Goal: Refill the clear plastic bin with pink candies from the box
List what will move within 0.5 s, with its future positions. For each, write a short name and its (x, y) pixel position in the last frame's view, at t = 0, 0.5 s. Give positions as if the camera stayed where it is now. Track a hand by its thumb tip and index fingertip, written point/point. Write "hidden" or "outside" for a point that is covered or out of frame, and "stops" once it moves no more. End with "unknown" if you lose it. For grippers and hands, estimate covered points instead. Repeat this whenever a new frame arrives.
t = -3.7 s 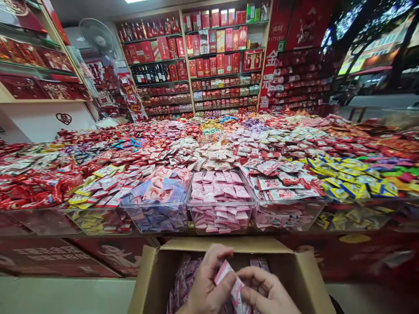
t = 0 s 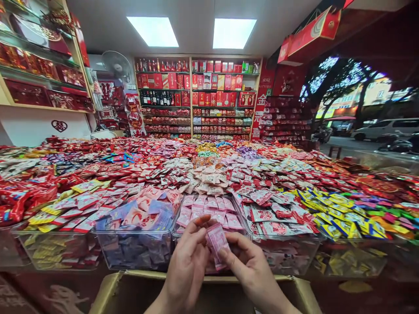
left hand: (204, 224)/(211, 217) (203, 248)/(211, 247)
right hand: (222, 249)/(216, 239) (231, 246)/(229, 229)

